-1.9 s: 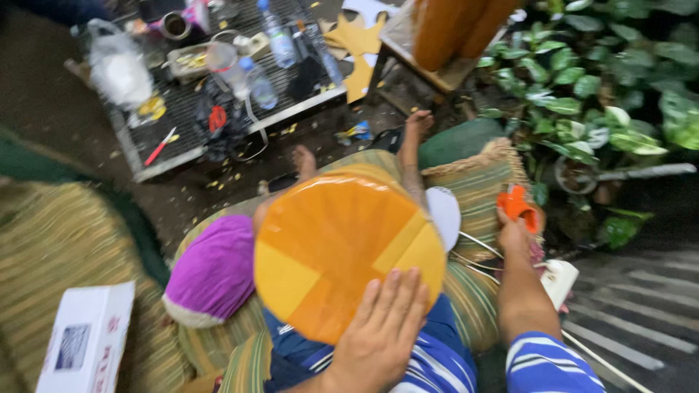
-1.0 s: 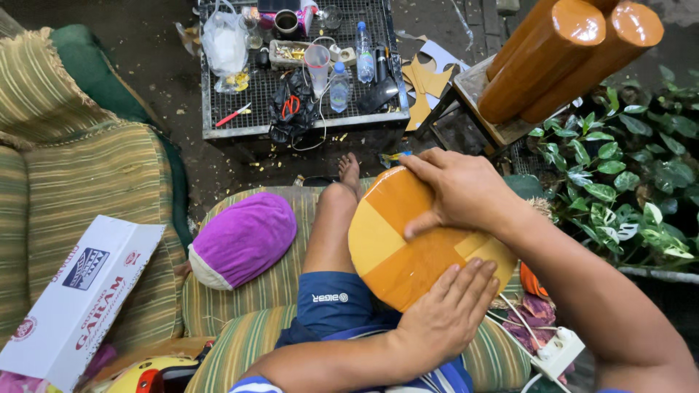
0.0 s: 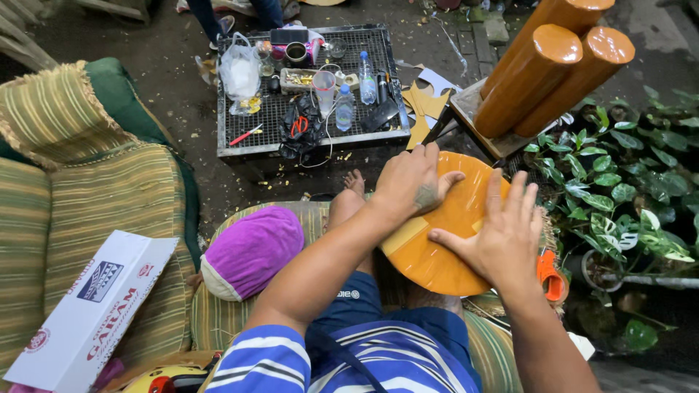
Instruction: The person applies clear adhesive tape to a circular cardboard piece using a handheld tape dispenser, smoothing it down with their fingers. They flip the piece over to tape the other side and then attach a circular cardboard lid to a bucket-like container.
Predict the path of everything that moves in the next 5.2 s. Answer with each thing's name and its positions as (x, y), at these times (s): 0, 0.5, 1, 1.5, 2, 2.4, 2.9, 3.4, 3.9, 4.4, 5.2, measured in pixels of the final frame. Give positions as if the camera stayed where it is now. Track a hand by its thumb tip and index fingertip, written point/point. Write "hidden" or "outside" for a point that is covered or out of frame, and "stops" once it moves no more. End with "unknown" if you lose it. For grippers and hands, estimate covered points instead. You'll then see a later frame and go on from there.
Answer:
round cardboard container covered in brown tape: (453, 224) (448, 224) (442, 223) (438, 218) (442, 223) (420, 211) (409, 196) (411, 193) (408, 216) (408, 237) (415, 213)
orange tape dispenser: (550, 277) (550, 277) (550, 277) (550, 277) (550, 277) (550, 277) (550, 277) (550, 277) (550, 277) (551, 260) (540, 167)
left hand: (458, 172)/(429, 158) (448, 148)/(434, 161) (440, 144)/(439, 155) (435, 141)/(443, 154) (372, 164)/(399, 154) (359, 209)/(360, 173) (350, 204)/(346, 165) (365, 180)/(370, 141) (372, 200)/(372, 157) (376, 212)/(374, 170) (374, 246)/(363, 214)
right hand: (433, 235)/(495, 168) (486, 178)/(505, 178) (463, 248)/(541, 211) (448, 254)/(540, 209) (548, 222)/(542, 180) (538, 235)/(499, 193) (432, 281)/(503, 225) (437, 271)/(467, 253) (507, 258)/(513, 259) (529, 265)/(547, 270) (520, 187)/(522, 182)

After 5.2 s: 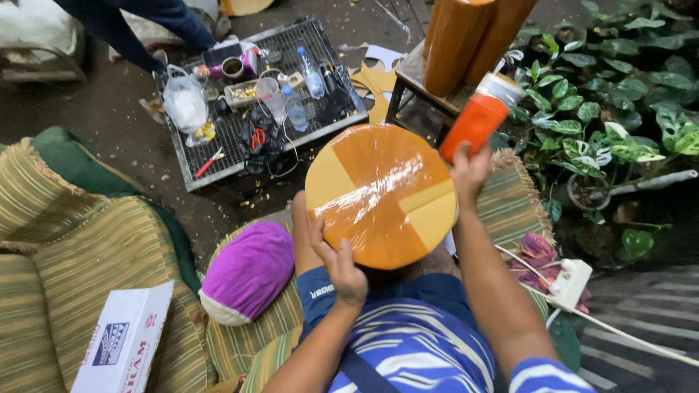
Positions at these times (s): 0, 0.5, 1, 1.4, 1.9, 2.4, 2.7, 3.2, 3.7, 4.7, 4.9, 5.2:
round cardboard container covered in brown tape: (381, 196) (378, 206) (374, 195) (374, 195) (374, 195) (374, 195) (374, 195) (374, 195) (378, 194) (378, 183) (378, 181) (382, 189)
orange tape dispenser: (478, 120) (487, 223) (440, 298) (435, 311) (475, 275) (473, 257) (473, 254) (470, 258) (464, 258) (463, 245) (470, 247) (478, 260)
left hand: (342, 239)/(323, 212) (388, 253)/(369, 212) (403, 320)/(406, 299) (388, 271)/(391, 276) (303, 146)/(304, 152) (303, 137)/(302, 142) (304, 135)/(303, 141) (306, 138)/(306, 143) (319, 151)/(325, 155) (415, 264)/(429, 204) (411, 250)/(426, 200) (436, 256)/(428, 205)
right hand: (468, 143)/(470, 138) (500, 242)/(500, 227) (471, 317)/(465, 291) (446, 352)/(447, 313) (486, 317)/(486, 275) (489, 306)/(486, 265) (484, 306)/(485, 261) (484, 310)/(484, 268) (465, 292)/(474, 264) (455, 276)/(467, 252) (453, 276)/(469, 253) (466, 282)/(474, 259)

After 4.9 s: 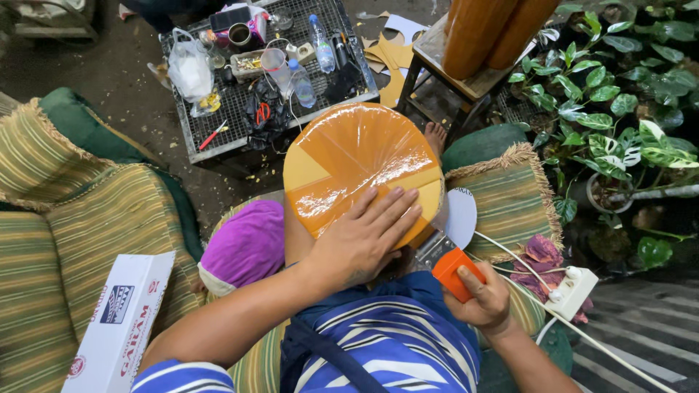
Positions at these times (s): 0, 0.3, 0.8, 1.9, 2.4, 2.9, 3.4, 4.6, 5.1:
round cardboard container covered in brown tape: (364, 180) (366, 189) (365, 188) (356, 197) (382, 185) (356, 192) (370, 184) stops
orange tape dispenser: (453, 269) (462, 276) (462, 274) (453, 182) (464, 198) (483, 250) (458, 304) (434, 308) (446, 293)
left hand: (396, 256)/(416, 205) (421, 266)/(418, 210) (427, 241)/(419, 210) (313, 222)/(272, 186) (314, 206)/(293, 158) (295, 198)/(272, 161) (401, 325)/(405, 292) (398, 267)/(399, 267) (331, 143)/(332, 151)
right hand: (443, 284)/(460, 264) (457, 290)/(467, 269) (459, 303)/(460, 265) (445, 204)/(448, 183) (446, 224)/(451, 213) (476, 271)/(505, 248) (456, 331)/(460, 335) (440, 340)/(444, 319) (450, 324)/(459, 291)

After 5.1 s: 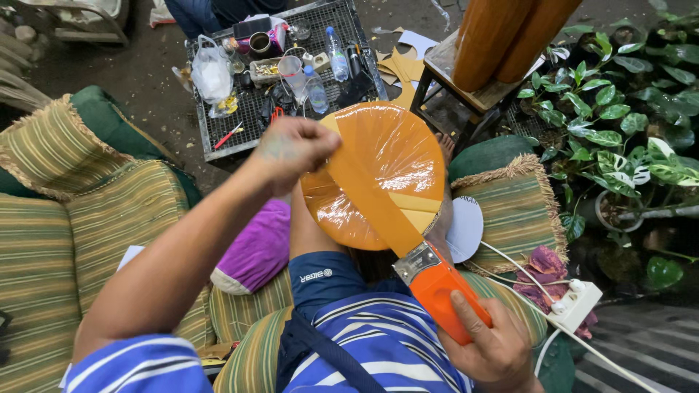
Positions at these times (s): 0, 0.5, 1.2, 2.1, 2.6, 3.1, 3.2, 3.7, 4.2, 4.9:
orange tape dispenser: (442, 293) (445, 282) (444, 279) (445, 289) (442, 291) (438, 288) (436, 285) (434, 278) stops
left hand: (338, 141)/(338, 149) (321, 97)/(318, 104) (324, 99)/(322, 105) (327, 104)/(324, 113) (329, 118)/(330, 127) (301, 113)/(314, 99) (311, 125)/(325, 111) (284, 111)/(313, 90) (358, 121)/(359, 69) (405, 250)/(407, 165)
right hand: (445, 324)/(454, 290) (450, 315)/(458, 274) (447, 311)/(458, 267) (447, 321)/(459, 279) (435, 303)/(452, 285) (430, 294)/(452, 286) (427, 294)/(450, 285) (425, 284)/(449, 278) stops

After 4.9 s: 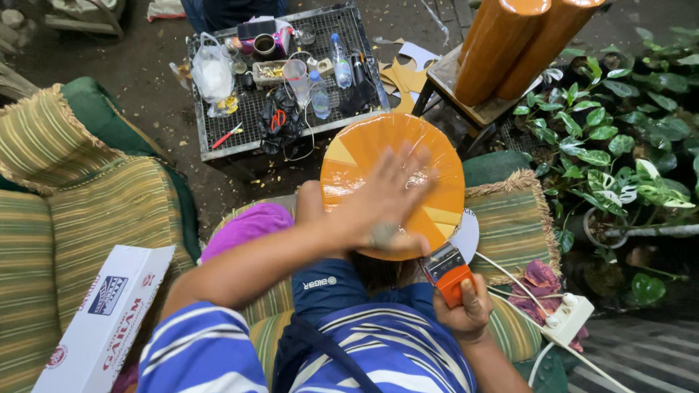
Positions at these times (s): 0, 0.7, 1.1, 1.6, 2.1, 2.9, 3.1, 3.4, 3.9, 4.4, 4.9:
round cardboard container covered in brown tape: (392, 186) (385, 179) (388, 181) (384, 181) (379, 167) (373, 207) (368, 217) (362, 216) (366, 207) (376, 194) (393, 200)
orange tape dispenser: (451, 278) (450, 279) (449, 276) (459, 284) (478, 268) (541, 267) (489, 241) (458, 223) (456, 216) (469, 210) (494, 220)
left hand: (429, 252)/(432, 170) (400, 256)/(444, 202) (437, 275)/(445, 196) (443, 243)/(439, 195) (435, 236)/(438, 185) (421, 285)/(425, 241) (410, 300)/(418, 255) (415, 300)/(401, 243) (421, 281)/(415, 232) (437, 251)/(419, 199) (387, 227)/(374, 193)
right hand: (440, 285)/(471, 279) (436, 288)/(465, 278) (437, 283)/(462, 272) (452, 303)/(463, 268) (471, 287)/(480, 257) (523, 291)/(564, 260) (461, 278)/(513, 234) (428, 267)/(478, 214) (433, 257)/(465, 203) (443, 242)/(482, 200) (474, 243)/(506, 213)

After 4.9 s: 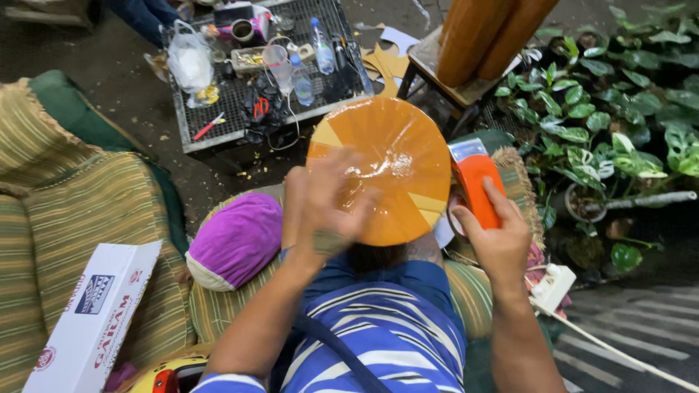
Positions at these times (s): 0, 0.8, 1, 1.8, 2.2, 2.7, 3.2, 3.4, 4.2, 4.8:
orange tape dispenser: (477, 187) (442, 272) (442, 274) (429, 279) (415, 286) (448, 252) (442, 237) (446, 229) (446, 228) (454, 232)
left hand: (374, 197)/(360, 163) (402, 264)/(409, 242) (394, 263)/(404, 243) (381, 253)/(386, 248) (343, 218)/(345, 220) (302, 119)/(302, 127) (302, 115)/(302, 120) (300, 114)/(301, 120) (312, 126)/(315, 134) (306, 133)/(329, 115)
right hand: (459, 211)/(489, 180) (441, 304)/(450, 292) (440, 306)/(443, 294) (430, 311)/(428, 299) (431, 321)/(425, 294) (456, 289)/(454, 249) (448, 272)/(446, 228) (453, 264)/(449, 222) (455, 259)/(452, 221) (462, 261)/(458, 227)

